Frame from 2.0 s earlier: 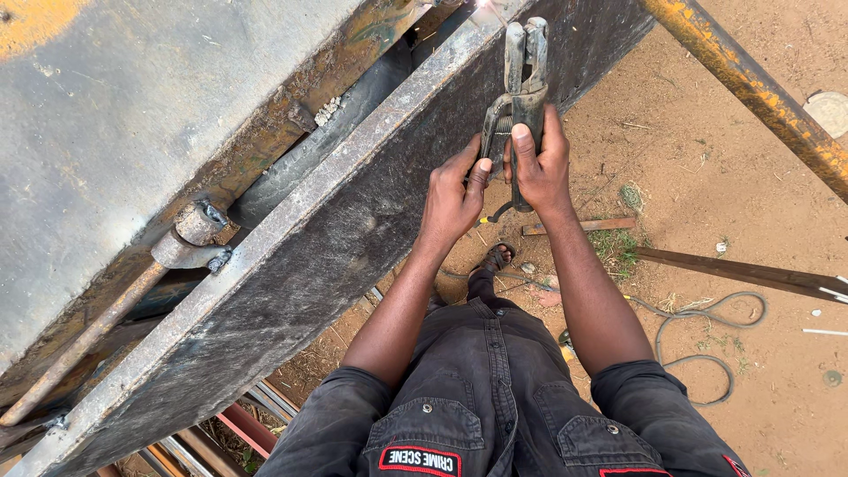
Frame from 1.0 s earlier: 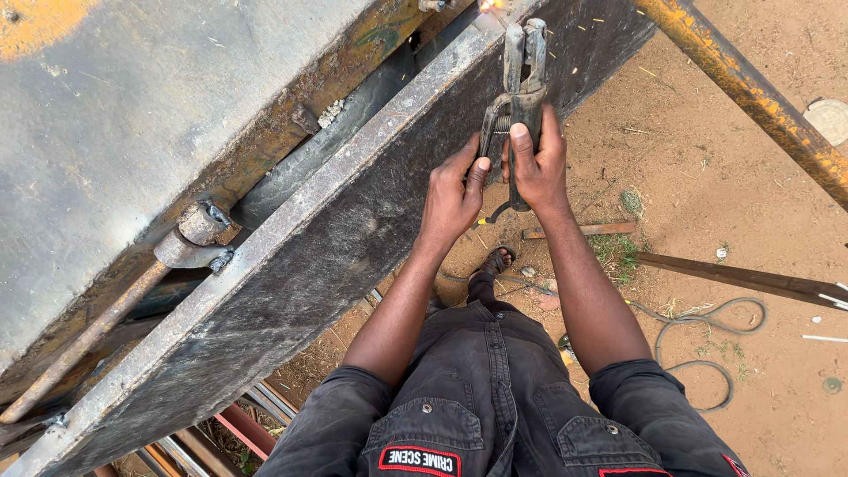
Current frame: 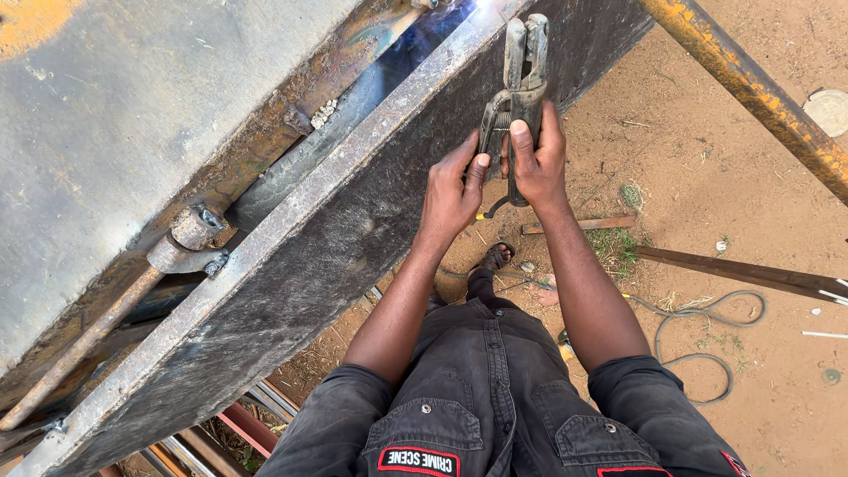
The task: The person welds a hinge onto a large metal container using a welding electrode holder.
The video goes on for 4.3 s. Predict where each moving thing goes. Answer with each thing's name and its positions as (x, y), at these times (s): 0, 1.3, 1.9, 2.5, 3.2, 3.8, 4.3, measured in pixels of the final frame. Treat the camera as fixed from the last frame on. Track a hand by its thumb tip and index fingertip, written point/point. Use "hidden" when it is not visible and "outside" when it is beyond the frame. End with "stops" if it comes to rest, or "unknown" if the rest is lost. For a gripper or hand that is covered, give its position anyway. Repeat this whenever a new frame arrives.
welding electrode holder with rod: (525, 107) (544, 107) (445, 177) (430, 150) (441, 119) stops
left hand: (487, 156)/(476, 128) (504, 175)/(492, 137) (439, 216)/(447, 207) (419, 196)/(436, 202) (426, 171)/(447, 169) (424, 168)/(442, 179) (425, 167)/(445, 179)
right hand: (518, 122)/(516, 112) (556, 115)/(529, 111) (453, 213)/(466, 154) (423, 193)/(444, 134) (434, 159)/(456, 101) (433, 155)/(454, 98) (433, 150)/(452, 94)

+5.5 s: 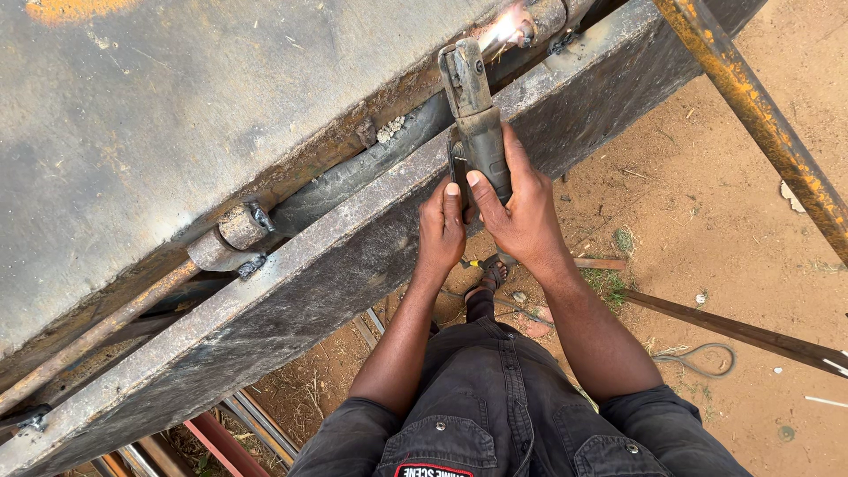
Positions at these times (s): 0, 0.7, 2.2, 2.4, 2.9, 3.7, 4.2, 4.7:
welding electrode holder with rod: (481, 134) (479, 131) (556, 174) (583, 157) (583, 136) stops
left hand: (454, 183)/(469, 198) (453, 182)/(469, 192) (508, 224)/(500, 188) (536, 219)/(526, 170) (542, 200)/(529, 157) stops
right hand: (473, 173)/(499, 118) (473, 171)/(497, 116) (557, 194)/(549, 173) (584, 176)/(572, 154) (582, 155)/(580, 123) (576, 153)/(576, 122) stops

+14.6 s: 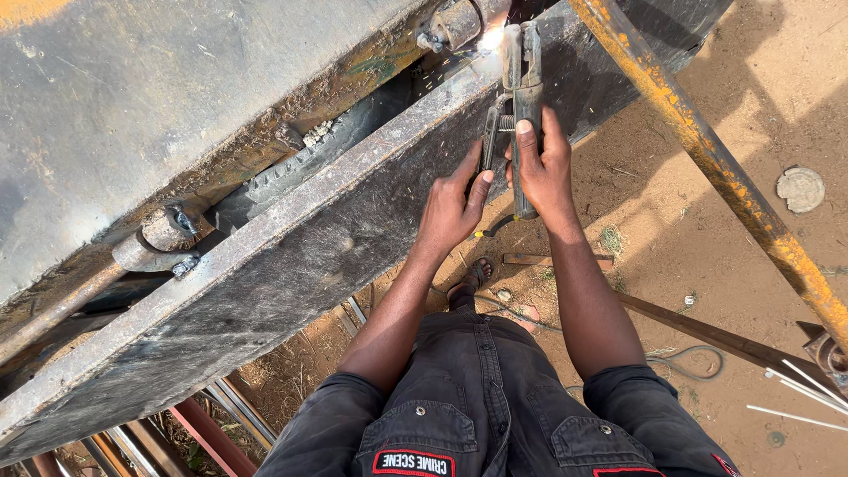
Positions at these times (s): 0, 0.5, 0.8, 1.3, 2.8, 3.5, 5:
welding electrode holder with rod: (525, 111) (524, 108) (525, 109) (526, 109) (526, 105) (528, 98) (518, 163)
left hand: (490, 174)/(477, 137) (489, 170)/(477, 136) (489, 169)/(479, 134) (489, 170)/(476, 133) (489, 162)/(479, 128) (486, 155)/(478, 132) (516, 248)/(486, 184)
right hand: (522, 122)/(516, 111) (522, 119)/(515, 107) (521, 120)/(516, 105) (523, 121)/(516, 109) (524, 114)/(516, 111) (525, 108)/(518, 107) (482, 202)/(505, 165)

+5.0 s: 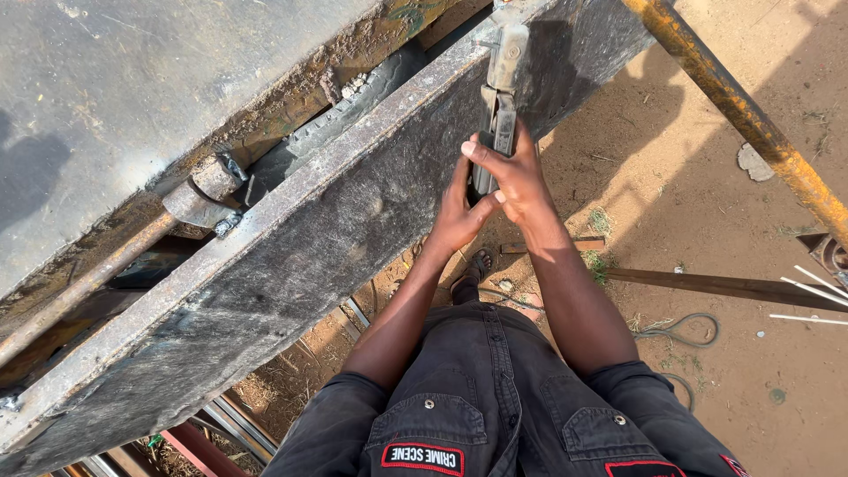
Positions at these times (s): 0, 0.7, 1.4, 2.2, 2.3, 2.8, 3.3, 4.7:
welding electrode holder with rod: (501, 113) (505, 86) (509, 81) (491, 70) (488, 69) (484, 68) (485, 67) (499, 141)
left hand: (507, 195)/(472, 144) (503, 161)/(492, 125) (503, 151)/(497, 126) (468, 128)/(450, 102) (464, 126)/(447, 101) (457, 126)/(445, 102) (458, 127)/(446, 106) (488, 210)/(481, 171)
right hand: (472, 148)/(489, 115) (486, 112)/(503, 96) (486, 104)/(504, 92) (466, 88)/(491, 62) (462, 86)/(499, 55) (455, 88)/(505, 53) (455, 88)/(505, 54) (472, 164)/(497, 137)

